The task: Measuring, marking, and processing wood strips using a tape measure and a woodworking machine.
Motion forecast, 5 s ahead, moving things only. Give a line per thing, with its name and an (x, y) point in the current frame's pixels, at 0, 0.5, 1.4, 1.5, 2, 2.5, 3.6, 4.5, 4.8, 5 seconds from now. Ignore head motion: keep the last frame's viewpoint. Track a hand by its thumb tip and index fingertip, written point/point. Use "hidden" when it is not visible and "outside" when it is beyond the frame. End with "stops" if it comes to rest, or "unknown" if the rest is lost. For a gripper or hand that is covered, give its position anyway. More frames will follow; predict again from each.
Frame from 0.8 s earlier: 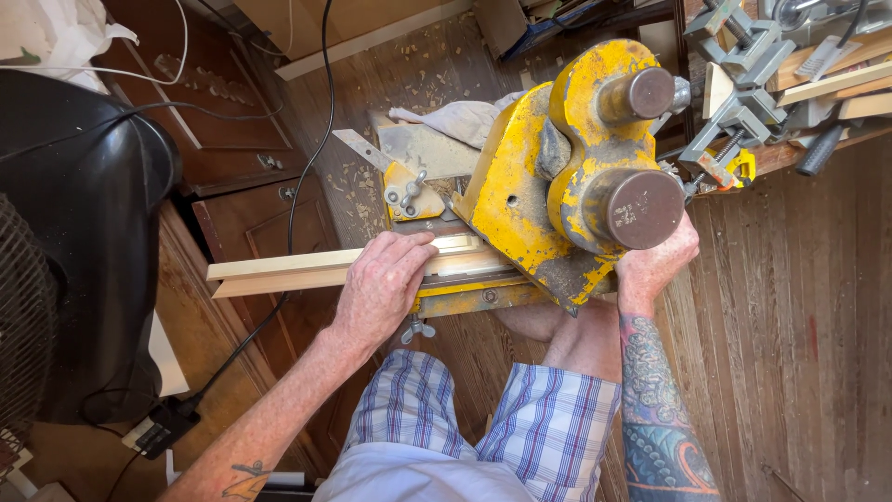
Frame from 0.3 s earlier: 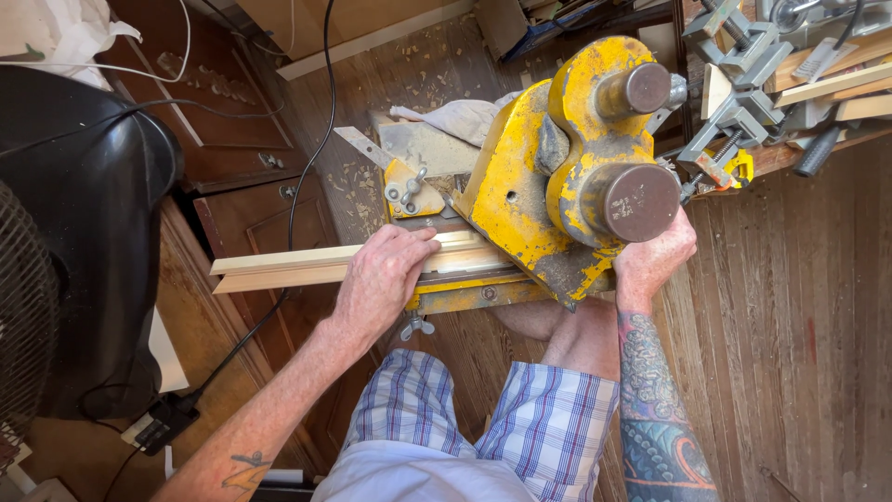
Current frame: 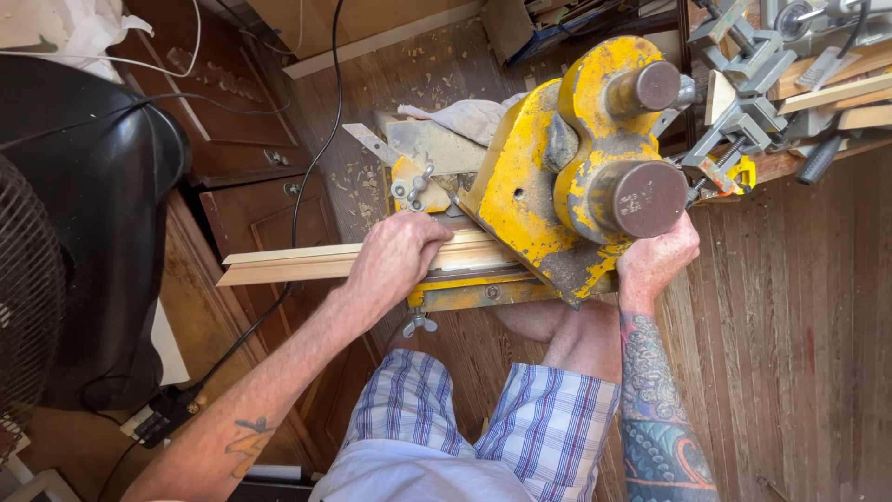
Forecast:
right hand: (667, 210)/(645, 206) (677, 221)/(654, 200) (665, 226)/(647, 206) (666, 227)/(647, 210) (674, 203)/(648, 215) (663, 216)/(646, 213) (669, 230)/(667, 225) (683, 226)/(672, 213) (681, 226)/(685, 211) (680, 228)/(683, 211)

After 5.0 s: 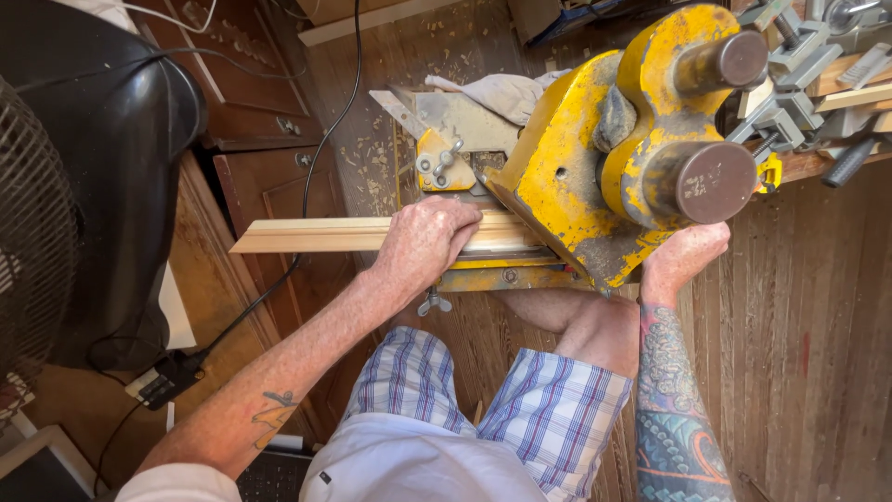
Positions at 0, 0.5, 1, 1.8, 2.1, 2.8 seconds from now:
right hand: (707, 227)/(712, 210) (706, 225)/(698, 201) (692, 232)/(692, 218) (672, 219)/(690, 205) (670, 230)/(710, 225) (698, 234)/(699, 216)

